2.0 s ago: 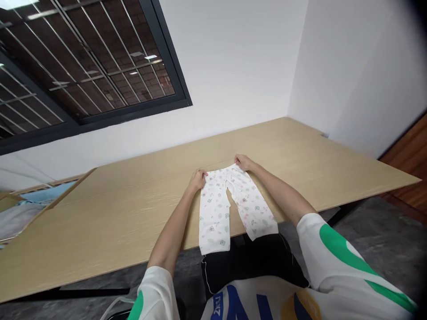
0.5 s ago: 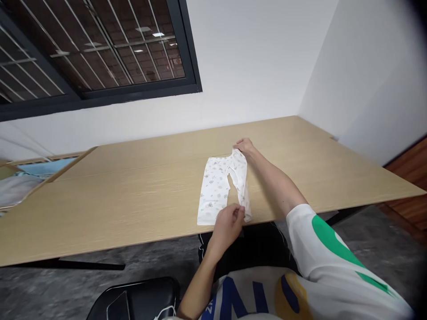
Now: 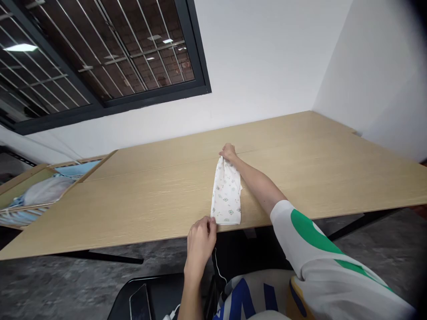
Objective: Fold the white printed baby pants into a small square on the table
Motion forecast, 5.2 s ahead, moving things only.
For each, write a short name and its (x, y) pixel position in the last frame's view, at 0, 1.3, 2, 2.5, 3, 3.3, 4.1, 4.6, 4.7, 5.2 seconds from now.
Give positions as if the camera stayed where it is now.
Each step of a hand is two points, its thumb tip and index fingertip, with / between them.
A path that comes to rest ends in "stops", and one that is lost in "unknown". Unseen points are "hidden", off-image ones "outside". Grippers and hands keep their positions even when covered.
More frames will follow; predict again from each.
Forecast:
left hand: (212, 219)/(213, 230) (238, 238)/(232, 218) (230, 238)/(231, 218) (225, 234)/(232, 229) (210, 239)/(209, 237) (238, 218)/(231, 203) (240, 217)/(233, 212) (240, 218)/(233, 205) (234, 215)/(232, 205) (223, 203)/(225, 202)
right hand: (219, 154)/(221, 150) (216, 198)/(208, 188) (219, 165)/(213, 156) (239, 243)/(231, 222) (236, 204)/(233, 202) (229, 170)/(228, 168) (215, 210)/(207, 204) (221, 183)/(214, 176) (223, 180)/(216, 172) (237, 212)/(232, 196)

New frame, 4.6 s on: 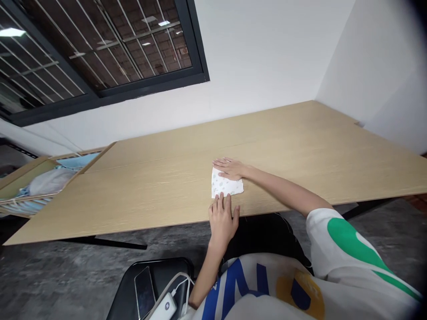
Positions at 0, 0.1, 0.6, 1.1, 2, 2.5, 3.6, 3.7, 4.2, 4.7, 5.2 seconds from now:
white printed baby pants: (226, 182) (226, 182) (226, 177) (230, 186) (228, 183) (231, 183) (230, 178) (229, 180) (229, 177) (229, 177) (270, 199)
left hand: (236, 207)/(230, 195) (231, 205)/(229, 195) (220, 194)/(222, 193) (223, 200)/(221, 199) (218, 187)/(223, 178) (220, 186)/(223, 180) (238, 194)/(232, 183) (242, 195)/(235, 186) (242, 195)/(235, 185) (223, 185)/(219, 189) (265, 208)/(262, 210)
right hand: (219, 175)/(212, 167) (220, 172)/(214, 164) (234, 202)/(229, 187) (241, 189)/(239, 188) (231, 188)/(225, 178) (241, 193)/(232, 175) (224, 165)/(224, 155) (220, 176)/(214, 167) (229, 178)/(223, 169) (231, 177)/(227, 165) (273, 190)/(270, 188)

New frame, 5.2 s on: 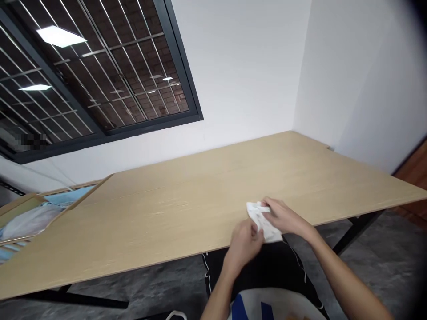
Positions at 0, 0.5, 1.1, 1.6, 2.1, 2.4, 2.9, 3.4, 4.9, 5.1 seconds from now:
white printed baby pants: (264, 222) (294, 237) (350, 266) (293, 222) (236, 205) (233, 203) (230, 199) (230, 192) (216, 201) (216, 201)
left hand: (261, 232)/(258, 235) (373, 298)/(360, 270) (350, 254)/(360, 247) (253, 188)/(259, 182) (199, 173)/(203, 171) (201, 176)/(208, 174) (209, 184)/(210, 177) (215, 177)/(214, 173) (202, 221)/(203, 231) (196, 224)/(197, 230)

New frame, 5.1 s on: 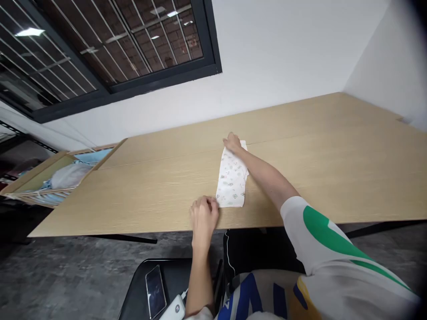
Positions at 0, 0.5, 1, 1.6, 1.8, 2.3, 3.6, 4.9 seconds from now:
white printed baby pants: (232, 176) (233, 171) (232, 174) (232, 173) (233, 178) (241, 194) (241, 183) (240, 182)
left hand: (212, 199)/(212, 205) (247, 218)/(236, 208) (245, 217)/(235, 204) (243, 217)/(235, 205) (246, 222)/(238, 209) (239, 238)/(250, 230) (259, 217)/(248, 204) (237, 203)/(238, 201)
right hand: (224, 140)/(226, 138) (211, 210)/(197, 202) (221, 177)/(214, 169) (226, 152)/(223, 143) (226, 159)/(221, 153) (255, 240)/(247, 230) (226, 209)/(214, 198) (246, 199)/(240, 184)

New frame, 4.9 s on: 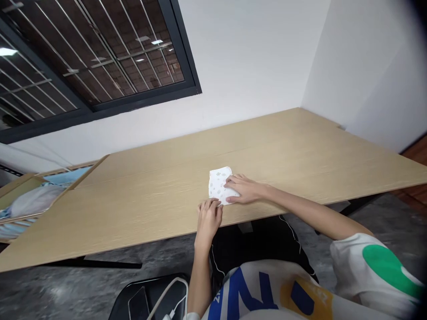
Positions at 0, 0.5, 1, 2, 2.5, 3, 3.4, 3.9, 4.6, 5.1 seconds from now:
white printed baby pants: (222, 186) (226, 195) (226, 193) (228, 192) (226, 188) (231, 185) (230, 185) (229, 183) (233, 186) (352, 248)
left hand: (220, 206)/(221, 204) (224, 214)/(222, 210) (216, 200)/(210, 194) (222, 201)/(215, 189) (216, 198)/(217, 191) (226, 192)/(220, 187) (237, 200)/(228, 191) (240, 203)/(233, 193) (228, 195)/(227, 198) (335, 260)/(324, 239)
right hand: (227, 200)/(223, 188) (238, 205)/(235, 204) (233, 185)/(232, 183) (236, 200)/(230, 181) (237, 188)/(228, 180) (230, 171)/(227, 164) (223, 181)/(216, 173) (229, 186)/(225, 173) (234, 178)/(233, 175) (342, 214)/(344, 209)

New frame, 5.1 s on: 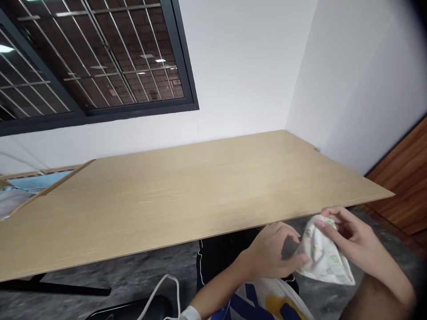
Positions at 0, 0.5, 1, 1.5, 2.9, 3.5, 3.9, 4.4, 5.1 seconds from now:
white printed baby pants: (324, 253) (336, 250) (320, 243) (301, 239) (236, 203) (226, 192) (222, 195) (220, 190) (221, 189)
left hand: (310, 264)/(301, 246) (342, 264)/(345, 247) (331, 237)/(325, 226) (267, 201)/(269, 199) (192, 176)/(195, 173) (200, 171)/(200, 170) (204, 177)/(203, 174) (205, 173)/(205, 169) (266, 209)/(257, 212)
right hand: (315, 223)/(317, 219) (332, 226)/(338, 220) (328, 239)/(319, 217) unknown

